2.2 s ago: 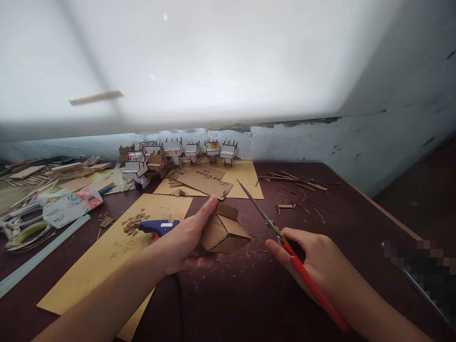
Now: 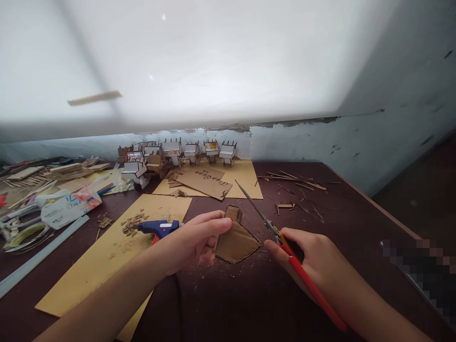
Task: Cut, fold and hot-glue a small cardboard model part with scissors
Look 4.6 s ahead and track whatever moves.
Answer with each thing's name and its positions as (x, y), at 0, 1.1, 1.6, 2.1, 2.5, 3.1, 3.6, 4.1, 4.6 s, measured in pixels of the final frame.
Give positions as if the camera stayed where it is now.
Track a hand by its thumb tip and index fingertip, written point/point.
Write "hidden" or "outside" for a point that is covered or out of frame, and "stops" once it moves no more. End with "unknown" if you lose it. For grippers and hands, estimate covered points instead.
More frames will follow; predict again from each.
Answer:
small brown cardboard model part: (235, 237) (247, 239) (253, 245) (253, 245) (252, 245) (254, 248) (253, 256) (245, 241) (248, 251)
scissors with red and yellow handles: (281, 240) (287, 228) (287, 232) (285, 231) (285, 231) (284, 231) (284, 231) (287, 227) (292, 231)
left hand: (234, 218)/(228, 233) (242, 231)/(230, 233) (246, 237)/(236, 237) (249, 237)/(242, 239) (243, 226)/(242, 236) (244, 236)/(241, 235) (250, 262)/(243, 241) (242, 277)/(252, 230) (237, 259)/(256, 233)
right hand: (262, 244)/(295, 260) (272, 224)/(278, 250) (269, 230)/(268, 242) (268, 229)/(264, 237) (267, 228)/(264, 237) (266, 228)/(263, 235) (267, 229)/(263, 236) (271, 222)/(272, 240) (269, 236)/(269, 238)

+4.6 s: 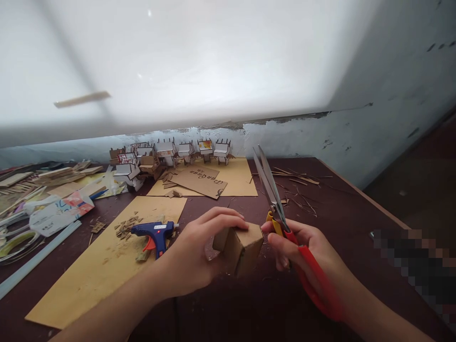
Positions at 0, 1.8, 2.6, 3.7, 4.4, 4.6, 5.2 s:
small brown cardboard model part: (241, 248) (247, 235) (214, 218) (200, 213) stops
scissors with red and yellow handles: (284, 226) (285, 220) (275, 240) (264, 262) (265, 263) (265, 260) (261, 256)
left hand: (231, 256)/(248, 230) (230, 257)/(236, 203) (205, 245)/(216, 193) (195, 236)/(195, 188) (196, 235)/(194, 189) (195, 236)/(193, 188) (196, 233)/(191, 187)
right hand: (261, 232)/(262, 235) (271, 222)/(271, 259) (253, 248)/(276, 261) (244, 266)/(282, 289) (246, 266)/(285, 290) (247, 264)/(287, 286) (248, 266)/(273, 277)

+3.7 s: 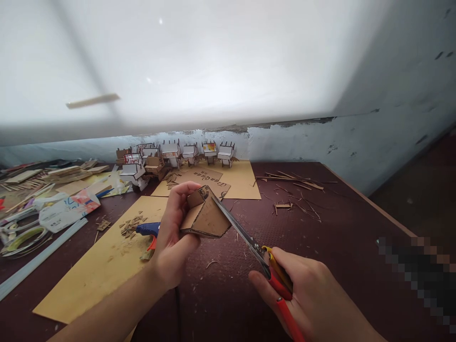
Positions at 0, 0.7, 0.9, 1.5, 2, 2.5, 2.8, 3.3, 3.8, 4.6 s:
small brown cardboard model part: (206, 215) (206, 215) (206, 214) (205, 213) (210, 223) (209, 223) (210, 223) (204, 209) (210, 209) (217, 216)
scissors with red and yellow handles: (268, 266) (269, 267) (269, 264) (265, 260) (265, 265) (264, 267) (263, 262) (274, 245) (275, 241) (269, 261)
left hand: (201, 237)/(202, 190) (202, 236)/(201, 191) (200, 237)/(200, 190) (202, 235)/(197, 188) (208, 243)/(208, 194) (208, 246)/(205, 196) (208, 245)/(205, 194) (193, 207)/(207, 192) (227, 224)/(212, 192) (230, 230)/(219, 187)
right hand: (248, 269)/(286, 293) (250, 269)/(289, 295) (251, 267)/(291, 291) (251, 270)/(277, 282) (251, 266)/(274, 286) (251, 263)/(271, 284) (249, 259)/(276, 283) (257, 246)/(282, 261) (258, 244)/(285, 258) (250, 259)/(280, 285)

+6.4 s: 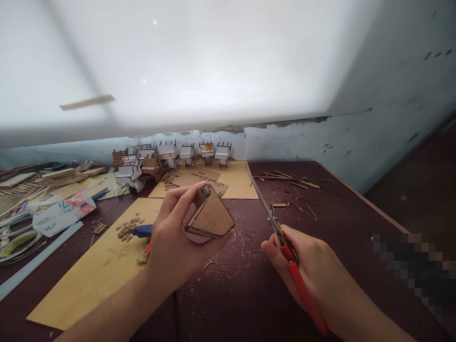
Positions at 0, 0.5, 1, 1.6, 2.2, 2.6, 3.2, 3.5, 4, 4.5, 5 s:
scissors with red and yellow handles: (282, 241) (268, 261) (267, 265) (267, 262) (269, 257) (266, 257) (268, 260) (269, 260) (268, 259) (277, 241) (275, 245)
left hand: (225, 225)/(205, 183) (218, 216)/(199, 178) (215, 221)/(205, 181) (216, 219)/(206, 181) (216, 222)/(206, 182) (213, 216)/(203, 178) (220, 225)/(207, 183) (220, 226)/(207, 185) (222, 225)/(206, 183) (203, 192)/(212, 192) (212, 207)/(218, 201)
right hand: (259, 243)/(285, 261) (245, 265)/(282, 286) (248, 270)/(280, 295) (249, 262)/(281, 287) (249, 260)/(279, 279) (246, 262)/(285, 284) (249, 261)/(285, 290) (248, 262)/(283, 290) (249, 259)/(284, 286) (256, 243)/(290, 268) (255, 244)/(283, 264)

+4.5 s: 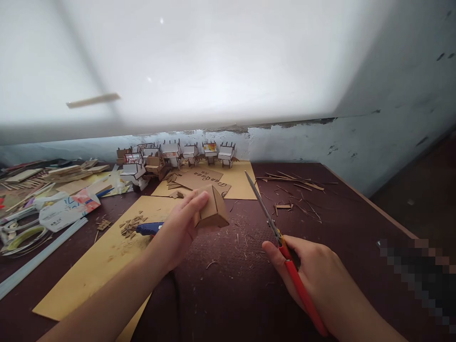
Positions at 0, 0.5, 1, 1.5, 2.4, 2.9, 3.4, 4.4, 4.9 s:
small brown cardboard model part: (212, 208) (216, 207) (217, 209) (224, 214) (228, 217) (230, 214) (223, 206) stops
scissors with red and yellow handles: (281, 243) (279, 247) (277, 250) (273, 252) (272, 252) (274, 249) (274, 247) (276, 258) (276, 255)
left hand: (208, 191)/(215, 192) (216, 207)/(222, 201) (217, 201)/(223, 208) (224, 210)/(224, 193) (233, 226)/(226, 199) (230, 225)/(224, 198) (225, 217)/(213, 192) stops
right hand: (260, 244)/(294, 270) (258, 245)/(287, 267) (255, 251)/(282, 269) (253, 253)/(280, 268) (252, 256)/(276, 268) (255, 253)/(280, 269) (255, 253)/(279, 268) (257, 253)/(286, 282) (257, 251)/(289, 278)

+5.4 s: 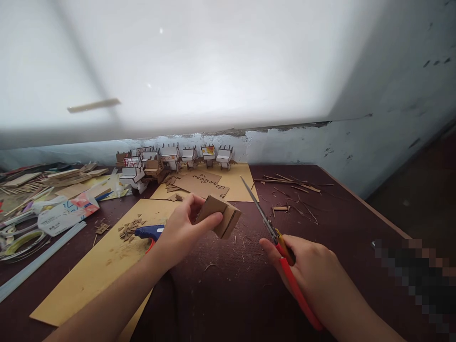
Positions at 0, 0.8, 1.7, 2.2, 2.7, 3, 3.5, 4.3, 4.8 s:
small brown cardboard model part: (219, 216) (219, 222) (241, 252) (249, 257) (256, 260) (253, 261) (248, 263) (233, 247) (219, 225)
scissors with red and yellow handles: (278, 243) (279, 223) (278, 226) (278, 226) (278, 226) (278, 226) (278, 226) (277, 223) (282, 226)
left hand: (220, 212)/(212, 206) (225, 222)/(226, 205) (246, 274)/(243, 239) (253, 284)/(251, 238) (246, 270)/(248, 231) (244, 267)/(252, 234) (250, 296)/(257, 238) (241, 266)/(242, 225) (231, 236)/(225, 204)
right hand: (259, 237)/(289, 266) (291, 234)/(283, 224) (257, 255)/(248, 230) (257, 271)/(249, 236) (263, 239)/(263, 249) (263, 236)/(266, 246) (258, 235)/(256, 245) (290, 228)/(282, 223) (265, 235)/(281, 245)

